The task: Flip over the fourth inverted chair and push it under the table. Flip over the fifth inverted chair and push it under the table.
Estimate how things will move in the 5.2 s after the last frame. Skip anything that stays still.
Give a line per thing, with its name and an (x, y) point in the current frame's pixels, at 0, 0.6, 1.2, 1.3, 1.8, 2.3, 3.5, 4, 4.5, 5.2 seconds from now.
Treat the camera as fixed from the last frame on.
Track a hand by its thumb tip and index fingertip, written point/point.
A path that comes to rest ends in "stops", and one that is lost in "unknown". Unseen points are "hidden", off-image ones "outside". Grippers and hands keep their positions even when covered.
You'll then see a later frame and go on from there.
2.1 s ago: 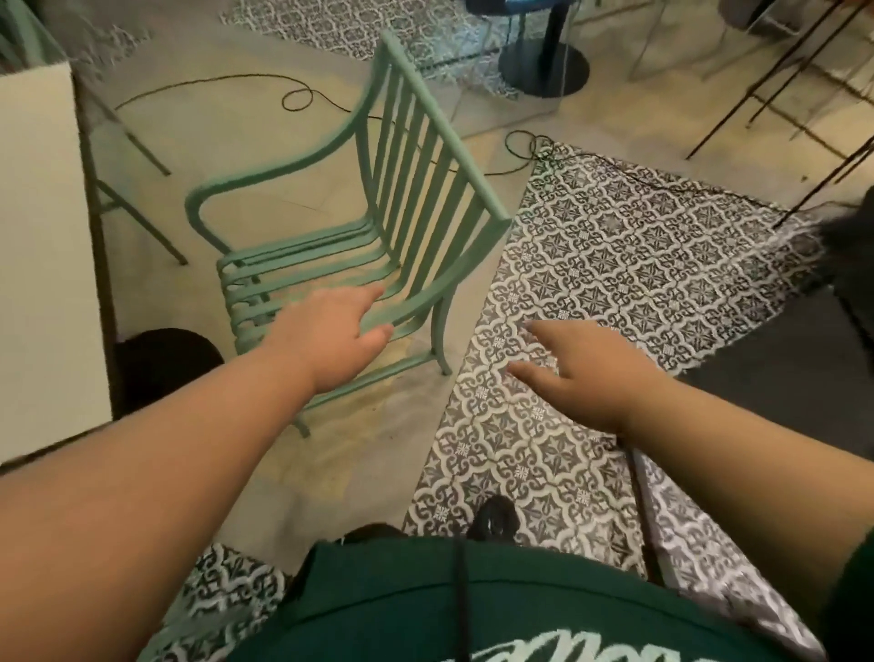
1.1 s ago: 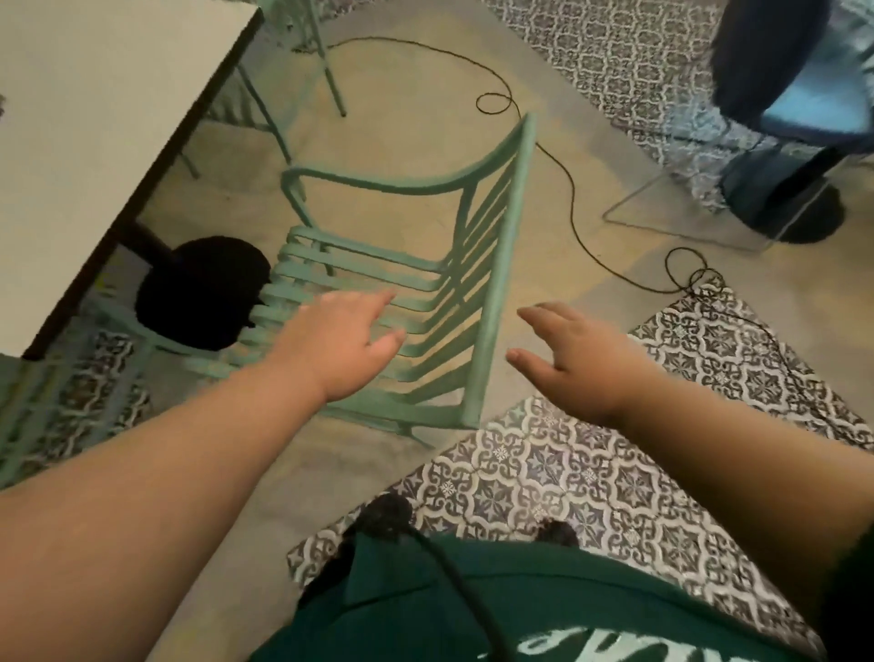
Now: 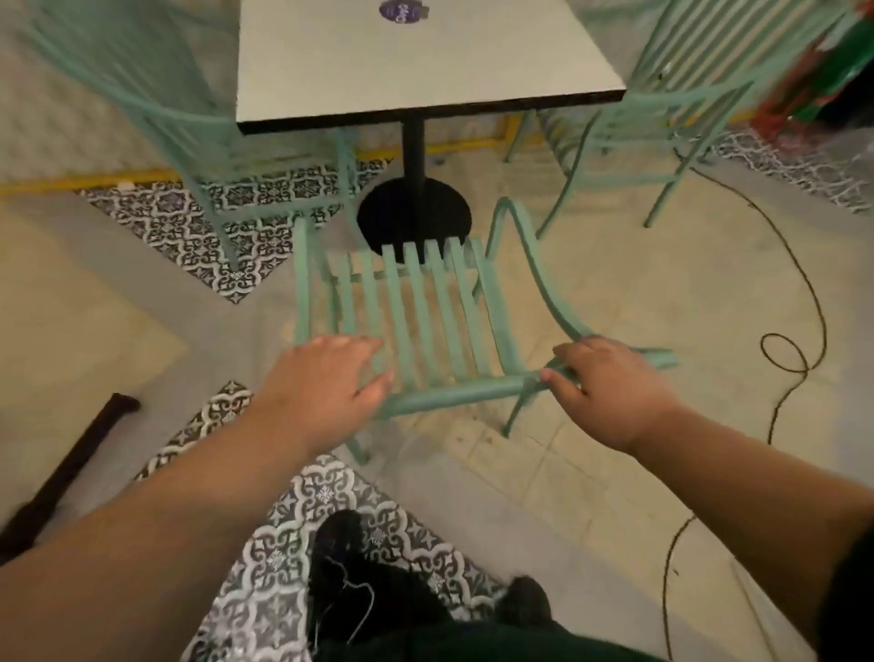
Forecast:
mint green slatted armchair: (430, 328) (432, 330) (431, 317) (429, 308) (430, 287) (431, 271) (425, 229) (425, 222) (423, 219) (429, 203)
left hand: (393, 373)/(381, 339) (433, 389)/(380, 419) (437, 367)/(368, 397) (439, 352)/(370, 383) (439, 312)/(373, 341) (442, 279)/(375, 312) (429, 201)/(373, 238) (421, 188)/(364, 224) (422, 183)/(371, 206) (450, 192)/(418, 188)
right hand: (545, 371)/(558, 365) (544, 360)/(567, 390) (531, 326)/(563, 360) (531, 312)/(562, 345) (528, 279)/(558, 311) (526, 251)/(554, 283) (509, 184)/(533, 211) (503, 175)/(526, 202) (489, 179)/(523, 205) (557, 202)/(557, 197)

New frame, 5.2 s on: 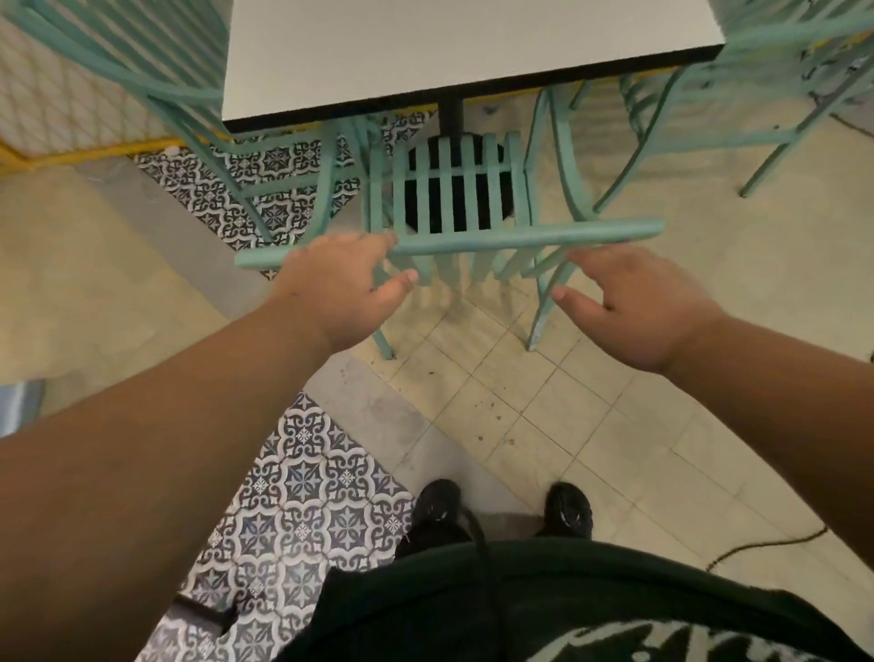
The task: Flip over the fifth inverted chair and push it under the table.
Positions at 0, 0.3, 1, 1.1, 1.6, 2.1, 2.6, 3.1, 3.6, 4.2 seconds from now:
left hand: (413, 268)/(389, 241) (541, 235)/(513, 204) (871, 140)/(815, 111) outside/(842, 83) outside outside outside outside outside outside
right hand: (556, 282)/(569, 255) (681, 289)/(688, 254) outside outside outside outside outside outside outside outside

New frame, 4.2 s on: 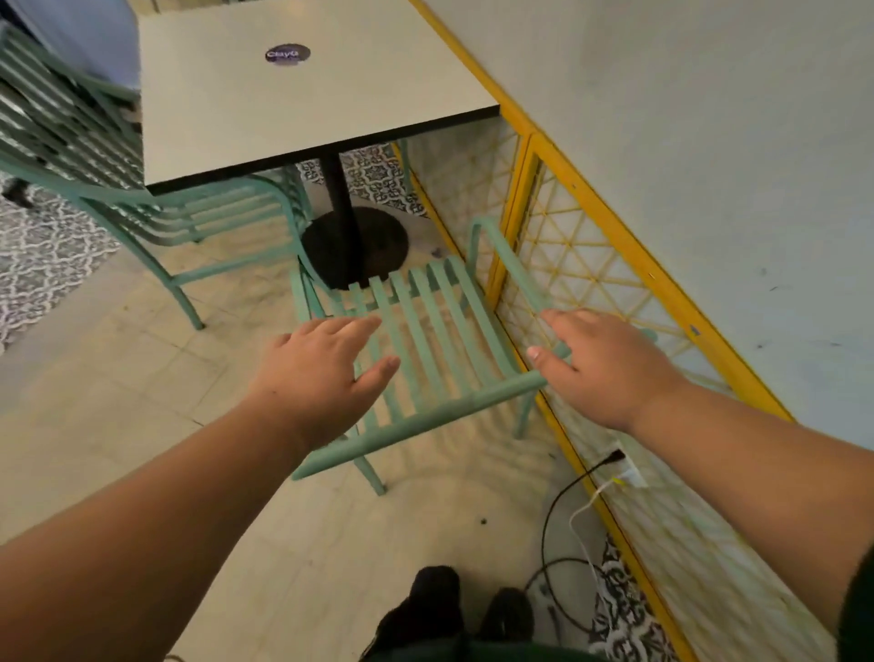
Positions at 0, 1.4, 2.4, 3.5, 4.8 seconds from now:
mint green slatted armchair: (440, 352) (428, 351) (410, 301) (409, 288) (400, 250)
left hand: (396, 351)/(377, 311) (447, 405)/(395, 439) (415, 314)/(369, 352) (436, 308)/(384, 331) (421, 252)/(375, 272)
right hand: (532, 344)/(545, 306) (503, 355)/(543, 379) (471, 278)/(505, 303) (462, 278)/(511, 284) (443, 220)/(493, 233)

